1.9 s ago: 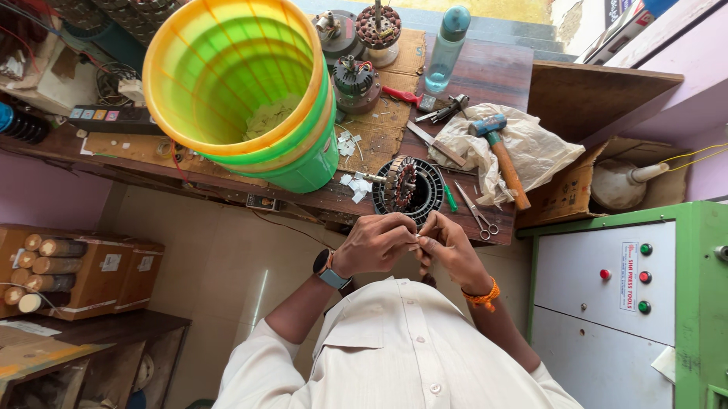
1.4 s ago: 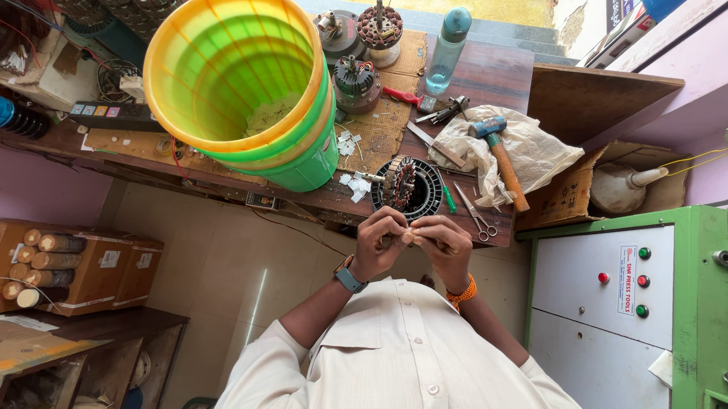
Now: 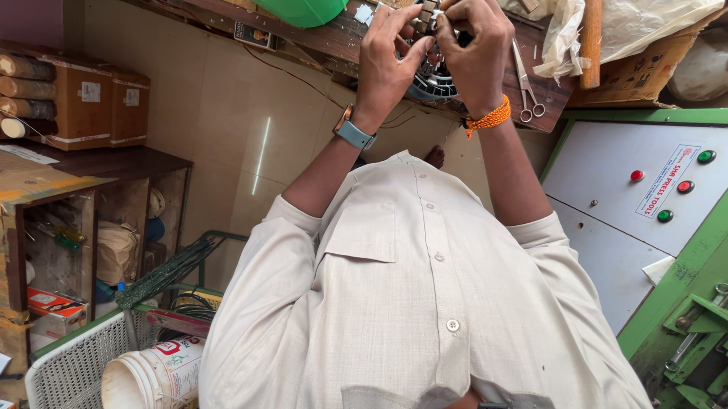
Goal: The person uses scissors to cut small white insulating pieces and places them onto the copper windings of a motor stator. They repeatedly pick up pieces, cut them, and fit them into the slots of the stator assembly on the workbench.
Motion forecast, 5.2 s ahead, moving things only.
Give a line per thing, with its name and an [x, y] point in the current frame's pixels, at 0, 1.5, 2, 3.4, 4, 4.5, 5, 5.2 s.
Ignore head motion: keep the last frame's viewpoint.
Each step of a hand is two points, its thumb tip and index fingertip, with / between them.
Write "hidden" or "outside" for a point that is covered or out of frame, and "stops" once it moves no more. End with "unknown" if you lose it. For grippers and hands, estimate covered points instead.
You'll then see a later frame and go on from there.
copper-wound motor stator with shaft: [425, 23] [426, 13] [441, 24] [454, 13] [444, 31] stops
left hand: [428, 39]/[421, 5] [426, 36]/outside [467, 74]/[458, 15] [444, 41]/[431, 3] [368, 34]/[362, 17] [373, 22]/[368, 16] [382, 20]/[372, 14] [381, 27]/[373, 15]
right hand: [441, 14]/[450, 17] [431, 4]/[437, 2] [479, 46]/[487, 43] [507, 61]/[506, 56] [523, 102]/[524, 96] [543, 104]/[539, 104] [539, 106]/[530, 109] [535, 105]/[529, 108]

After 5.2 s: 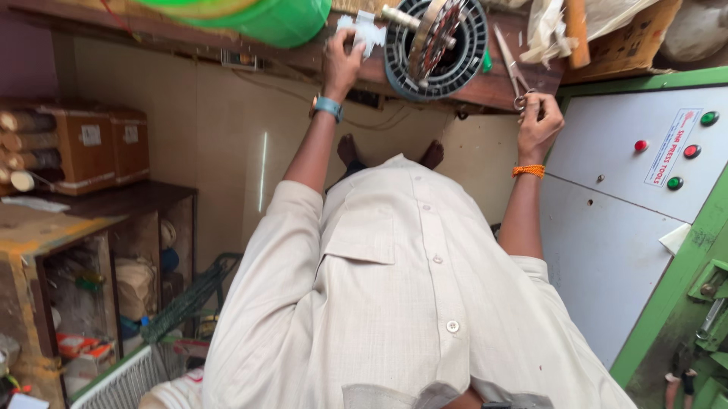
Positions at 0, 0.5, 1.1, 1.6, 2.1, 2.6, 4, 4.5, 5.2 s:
steel scissors: [514, 72] [511, 69] [509, 77] [508, 81] [480, 102] [433, 109] [537, 43] [495, 57] [491, 57]
small white insulating piece: hidden hidden hidden [360, 52] [384, 39] [414, 59] [414, 59] [443, 92] [434, 73]
left hand: [368, 35]/[359, 25] [348, 47]/[348, 43] [364, 54]/[364, 51] [360, 53]/[366, 52] [378, 42]/[372, 17] [407, 62]/[418, 36] [412, 61]/[428, 45] [439, 97]/[438, 83] [436, 97]/[450, 81]
right hand: [534, 91]/[528, 95] [517, 94]/[522, 87] [510, 104]/[524, 83] [500, 107]/[505, 93] [464, 147]/[451, 119] [446, 174]/[414, 146] [486, 87]/[473, 59] [445, 104]/[448, 83] [441, 91]/[449, 78]

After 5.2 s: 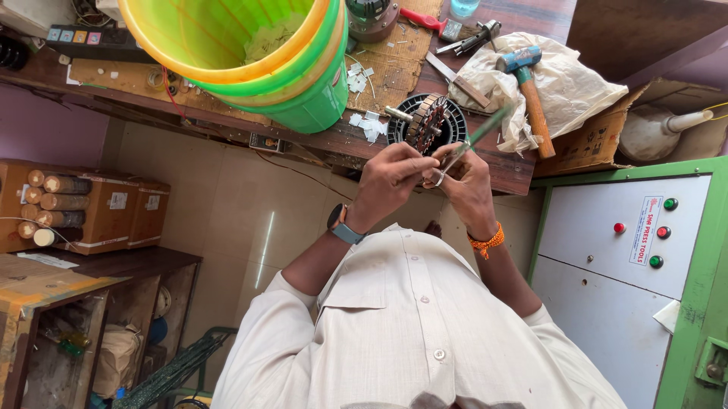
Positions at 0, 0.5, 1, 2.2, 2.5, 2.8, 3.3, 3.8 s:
steel scissors: [466, 145] [422, 177] [420, 176] [419, 181] [492, 145] [509, 151] [465, 153] [436, 178]
small white insulating piece: [420, 154] [413, 142] [405, 140] [398, 151] [416, 139] [436, 157] [431, 153] [423, 148]
left hand: [422, 172]/[432, 160] [409, 144]/[409, 106] [398, 135]/[411, 128] [393, 146]/[399, 140] [407, 140]/[412, 130] [430, 163]/[434, 154] [426, 150]/[430, 145] [422, 143]/[424, 140]
right hand: [427, 169]/[433, 159] [438, 237]/[401, 217] [429, 233]/[405, 208] [429, 236]/[418, 222] [454, 177]/[444, 151] [441, 161]/[454, 149] [435, 180]/[438, 162] [434, 234]/[423, 210]

